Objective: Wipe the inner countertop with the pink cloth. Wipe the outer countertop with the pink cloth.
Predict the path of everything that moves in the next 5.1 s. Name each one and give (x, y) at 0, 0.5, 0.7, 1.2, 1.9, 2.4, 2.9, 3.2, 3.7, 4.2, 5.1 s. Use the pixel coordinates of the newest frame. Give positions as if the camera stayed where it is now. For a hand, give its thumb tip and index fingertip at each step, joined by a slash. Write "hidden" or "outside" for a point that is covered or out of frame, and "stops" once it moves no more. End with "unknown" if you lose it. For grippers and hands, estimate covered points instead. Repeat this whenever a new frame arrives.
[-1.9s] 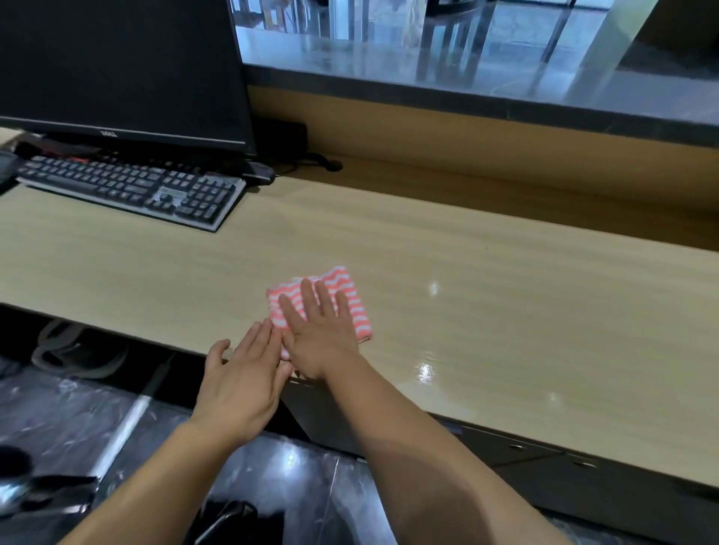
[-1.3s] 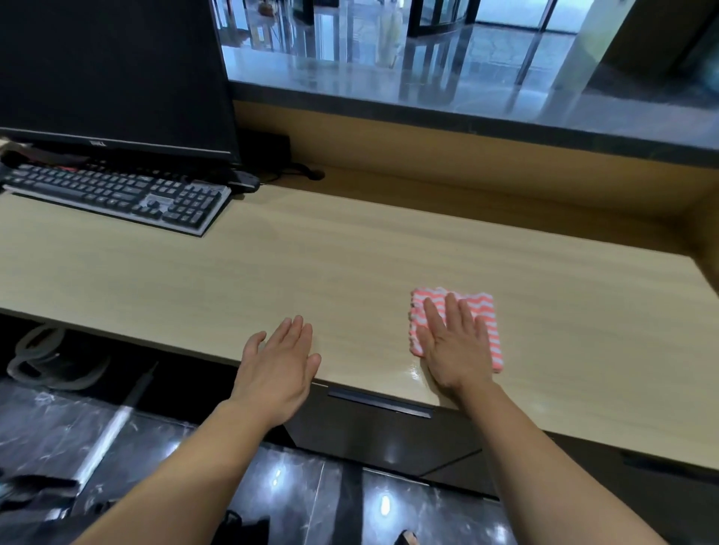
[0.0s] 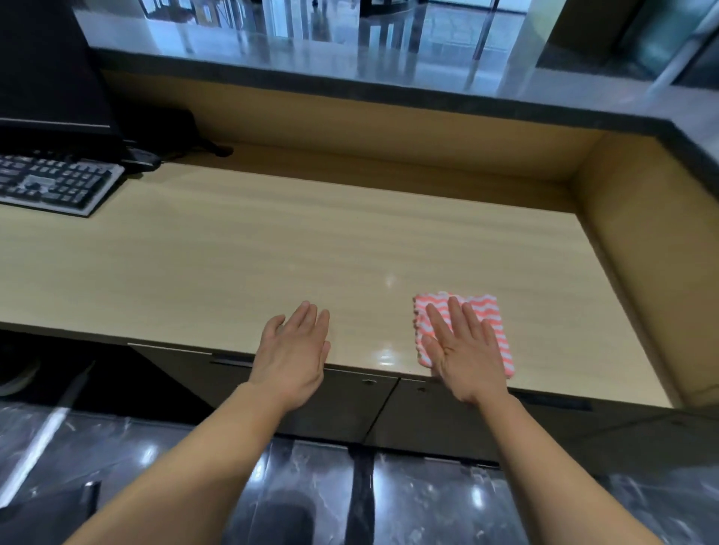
pink and white striped cloth: (462, 334) (483, 307) (397, 292) (487, 320) (447, 259) (356, 231) (469, 245) (385, 248) (368, 287) (408, 201) (394, 39)
left hand: (325, 333)/(326, 300) (353, 342)/(347, 324) (351, 343)/(346, 321) (359, 341)/(346, 339) (313, 258)/(306, 242) (297, 245)/(295, 226) (303, 245)/(296, 237) (294, 245)/(290, 235) (285, 228)/(284, 209) (312, 174)/(303, 168) (279, 103)/(268, 86)
right hand: (426, 335)/(430, 302) (449, 296)/(465, 270) (365, 293)/(368, 264) (460, 327)/(449, 295) (419, 248)/(435, 230) (330, 233)/(332, 213) (441, 235)/(457, 220) (359, 240)/(371, 221) (349, 302)/(340, 274) (404, 222)/(401, 214) (383, 42)/(397, 20)

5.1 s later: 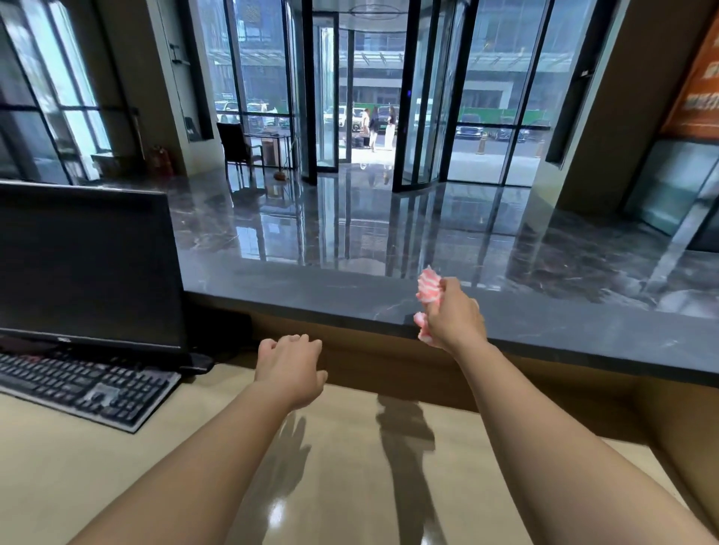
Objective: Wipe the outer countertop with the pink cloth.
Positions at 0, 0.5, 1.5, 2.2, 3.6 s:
pink and white striped cloth: (431, 306) (384, 309) (383, 292) (290, 273) (316, 304)
left hand: (328, 362)/(320, 340) (284, 327)/(279, 300) (253, 304)/(262, 275) (246, 306)/(266, 287) (215, 323)/(222, 307)
right hand: (422, 309)/(433, 289) (352, 297)/(365, 294) (356, 286)/(362, 278) (265, 274)/(269, 261) (289, 298)/(314, 286)

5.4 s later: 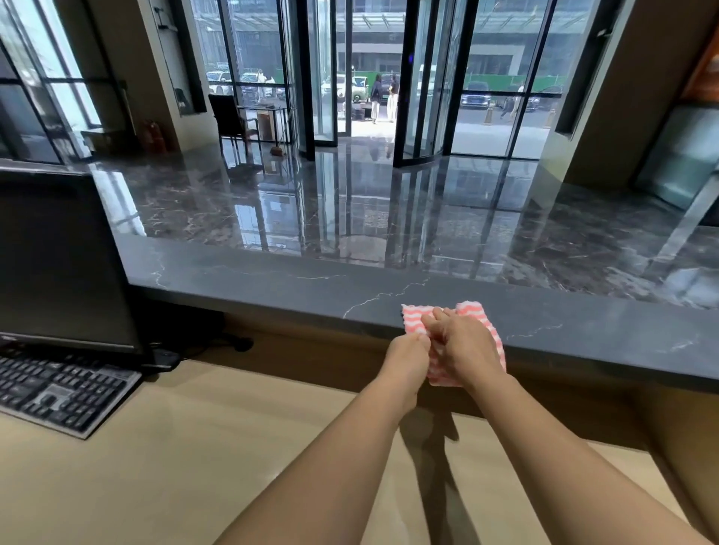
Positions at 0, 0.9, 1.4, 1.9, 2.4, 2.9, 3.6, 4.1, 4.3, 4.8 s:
pink and white striped cloth: (453, 343) (380, 327) (477, 346) (588, 368) (453, 331) (456, 317) (445, 292) (491, 297) (587, 310) outside
left hand: (425, 340)/(441, 344) (368, 325)/(379, 332) unknown
right hand: (433, 343)/(426, 329) (370, 320)/(360, 309) unknown

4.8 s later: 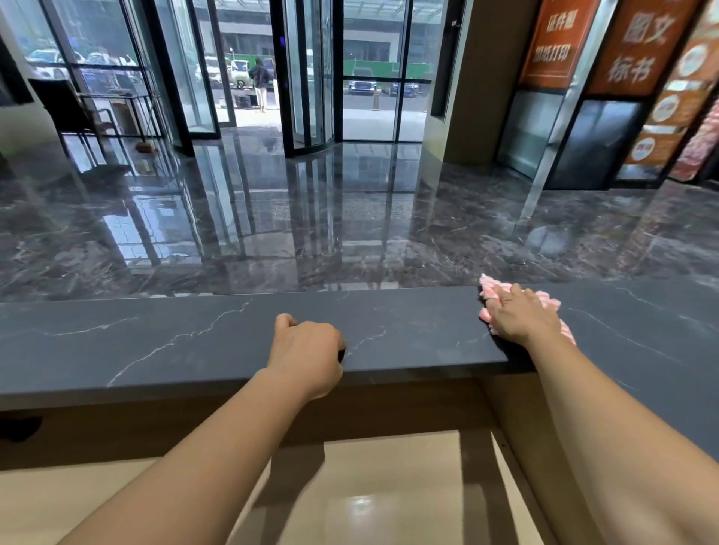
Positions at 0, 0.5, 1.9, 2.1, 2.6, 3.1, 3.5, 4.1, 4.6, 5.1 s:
pink and white striped cloth: (525, 311) (385, 340) (456, 353) (494, 351) (372, 343) (446, 331) (607, 329) (542, 330) (523, 313) (662, 302)
left hand: (323, 348)/(334, 355) (325, 348)/(340, 351) (298, 347)/(345, 328) (303, 345)/(345, 329) (299, 357)/(333, 352) (374, 333)/(397, 325) (503, 345)/(520, 326) (511, 366)/(521, 339) (529, 365)/(538, 335) (650, 370)/(622, 350)
right hand: (492, 301)/(495, 288) (349, 345)/(351, 306) (426, 345)/(478, 339) (497, 340)/(540, 350) (335, 342)/(338, 319) (424, 342)/(410, 315) (570, 324)/(557, 304) (516, 338)/(496, 314) (498, 330)/(480, 303) (634, 304)/(615, 281)

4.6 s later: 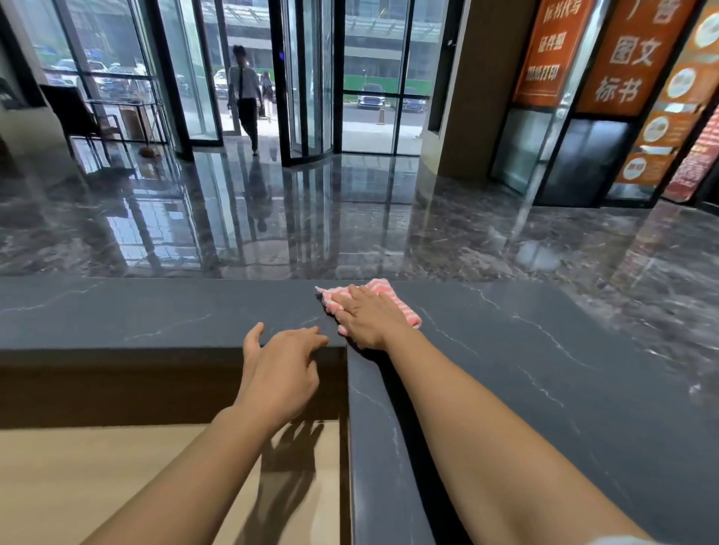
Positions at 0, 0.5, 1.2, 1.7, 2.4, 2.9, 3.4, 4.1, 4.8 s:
pink and white striped cloth: (368, 308) (513, 303) (441, 324) (536, 302) (480, 365) (609, 367) (572, 395) (659, 411) (550, 486)
left hand: (307, 348)/(330, 322) (417, 357)/(411, 340) (460, 402)/(412, 366) (453, 405)/(407, 358) (461, 404)/(414, 377) (536, 513)/(434, 412) (525, 538)/(436, 423) (519, 534)/(430, 425) outside/(457, 472)
right hand: (336, 322)/(333, 297) (482, 303)/(477, 282) (416, 332)/(403, 310) (504, 297)/(495, 281) (450, 373)/(440, 339) (571, 366)/(554, 338) (537, 400)/(533, 358) (627, 402)/(604, 374) (515, 500)/(499, 435)

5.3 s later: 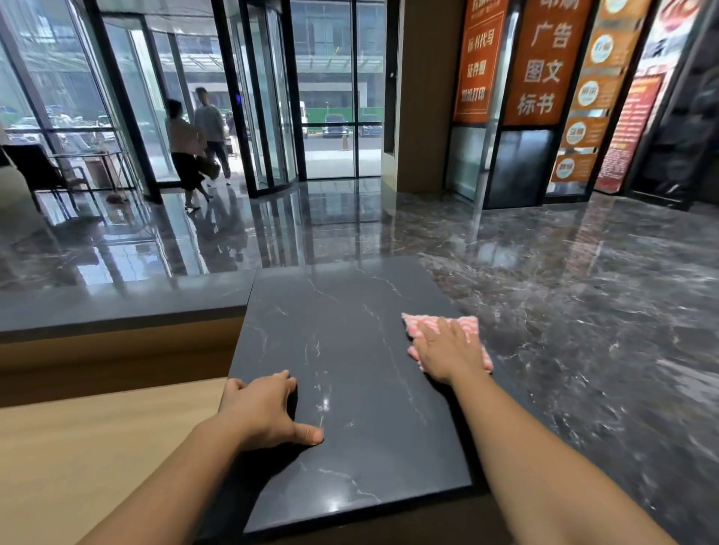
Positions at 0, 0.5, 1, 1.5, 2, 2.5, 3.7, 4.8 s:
pink and white striped cloth: (447, 343) (396, 373) (448, 369) (439, 380) (457, 405) (485, 431) (428, 329) (262, 324)
left hand: (329, 429)/(296, 382) (330, 427)/(296, 387) (329, 428)/(295, 386) (330, 427)/(298, 383) (327, 427)/(294, 386) (328, 425)/(297, 383) (316, 368)/(296, 363) (227, 313)/(252, 329)
right hand: (415, 341)/(418, 321) (362, 371)/(369, 345) (419, 362)/(419, 343) (407, 374)/(412, 351) (422, 401)/(420, 370) (444, 421)/(451, 389) (401, 328)/(406, 310) (240, 326)/(239, 311)

